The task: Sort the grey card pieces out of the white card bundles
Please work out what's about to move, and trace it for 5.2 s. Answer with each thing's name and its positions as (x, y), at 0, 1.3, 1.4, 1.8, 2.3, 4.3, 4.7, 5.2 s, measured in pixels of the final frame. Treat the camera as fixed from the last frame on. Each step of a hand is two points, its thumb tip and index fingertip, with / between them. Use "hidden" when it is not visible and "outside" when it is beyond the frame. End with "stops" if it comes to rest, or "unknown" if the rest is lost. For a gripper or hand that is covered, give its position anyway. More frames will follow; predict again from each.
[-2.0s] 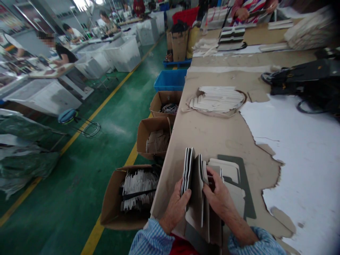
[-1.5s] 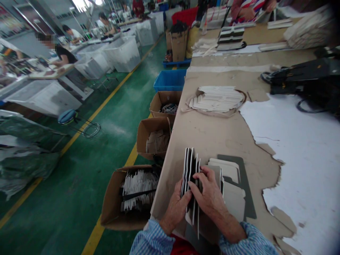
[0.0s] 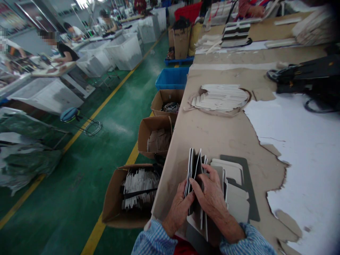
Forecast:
stack of grey-and-beige notched cards: (198, 188) (198, 188) (198, 188) (201, 187) (201, 189) (233, 180) (247, 170) (236, 164)
left hand: (194, 191)/(191, 178) (197, 194)/(191, 179) (197, 194)/(191, 178) (195, 192)/(195, 180) (186, 188)/(187, 183) (230, 197)/(229, 175) (254, 182)/(246, 162) (231, 169)/(216, 152)
right hand: (192, 179)/(197, 184) (192, 178)/(193, 176) (192, 178)/(193, 176) (202, 183)/(196, 179) (211, 187)/(204, 183) unknown

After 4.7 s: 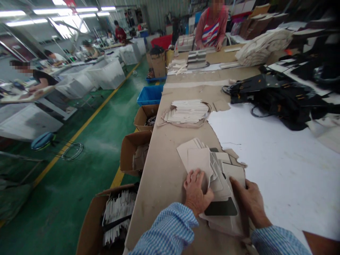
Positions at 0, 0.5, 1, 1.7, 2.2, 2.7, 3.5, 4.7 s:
stack of grey-and-beige notched cards: (207, 180) (199, 175) (208, 173) (213, 182) (232, 192) (252, 193) (259, 186) (242, 196)
left hand: (210, 192)/(204, 172) (195, 180)/(183, 165) (207, 180)/(194, 162) (213, 179)/(201, 171) (234, 190)/(214, 170) (250, 194)/(223, 173) (220, 151)/(214, 146) (203, 168)/(192, 160)
right hand: (231, 177)/(233, 182) (232, 174)/(236, 172) (227, 173)/(227, 169) (237, 180)/(235, 173) (253, 191)/(249, 183) (294, 194)/(281, 189) (268, 169)/(266, 171) (259, 198)/(258, 191)

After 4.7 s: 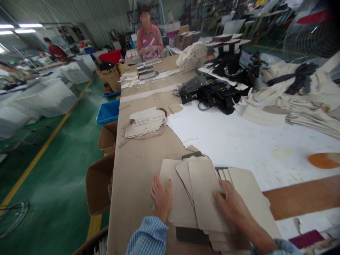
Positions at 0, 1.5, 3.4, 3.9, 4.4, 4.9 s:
stack of grey-and-beige notched cards: (205, 195) (221, 215) (166, 217) (169, 220) (167, 222) (161, 234)
small bunch of beige and grey cards: (250, 202) (250, 202) (250, 202) (240, 211) (244, 209) (242, 220)
left hand: (168, 181)/(158, 175) (209, 207)/(187, 187) (164, 214)/(162, 210) (165, 217)/(160, 208) (162, 221)/(156, 212) (150, 233)/(149, 213)
right hand: (215, 191)/(215, 183) (236, 195)/(238, 190) (195, 231)/(188, 201) (209, 201)/(229, 187) (234, 204)/(228, 186) (256, 217)/(252, 202)

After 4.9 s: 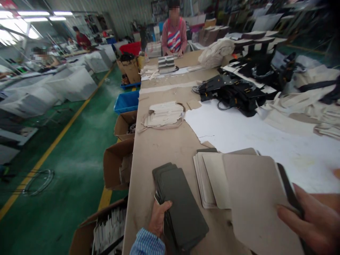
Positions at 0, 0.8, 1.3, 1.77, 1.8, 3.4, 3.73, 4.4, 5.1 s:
stack of grey-and-beige notched cards: (180, 205) (178, 204) (213, 193) (237, 179) (238, 180) (228, 172) (230, 171) hidden hidden
small bunch of beige and grey cards: (260, 202) (226, 181) (231, 165) hidden hidden hidden hidden hidden hidden
left hand: (172, 202)/(167, 189) (171, 202)/(167, 190) (200, 190)/(194, 172) (232, 174)/(228, 163) (232, 174)/(228, 162) (190, 190)/(183, 182) (183, 218)/(183, 216) outside outside
right hand: (274, 202)/(270, 191) (213, 179)/(215, 168) (232, 172)/(231, 165) (256, 167)/(240, 173) (256, 167)/(239, 172) (231, 166)/(236, 160) (239, 166)/(238, 163) (139, 228)/(142, 216) outside

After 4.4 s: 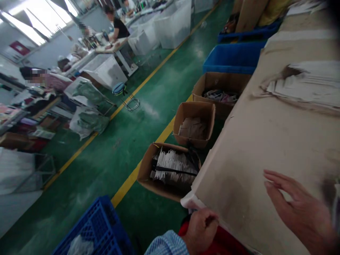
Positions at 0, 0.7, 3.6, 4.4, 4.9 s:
bundle of white cards: hidden hidden hidden (160, 163) (232, 202)
large grey card piece: hidden hidden hidden (147, 140) (220, 143)
left hand: (215, 223)/(219, 220) (187, 227)/(193, 221) (138, 173)/(141, 175) (136, 144)/(144, 139) (197, 126)/(196, 120)
right hand: (269, 184)/(265, 176) (181, 172)/(180, 171) unknown

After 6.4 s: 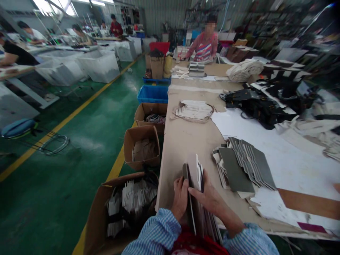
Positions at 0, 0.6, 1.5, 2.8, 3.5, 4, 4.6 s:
bundle of white cards: (203, 198) (209, 195) (206, 193) (205, 192) (207, 192) (207, 191) (205, 190)
large grey card piece: (189, 198) (199, 189) (194, 183) (193, 182) stops
left hand: (187, 181)/(187, 177) (211, 198)/(195, 178) (213, 194)/(199, 178) (215, 194)/(197, 179) (214, 195)/(195, 178) stops
right hand: (194, 188)/(205, 169) (220, 185)/(210, 184) (215, 192)/(203, 181) (205, 187)/(203, 186) (211, 186)/(205, 186) (211, 184)/(206, 179) (209, 181)/(204, 176)

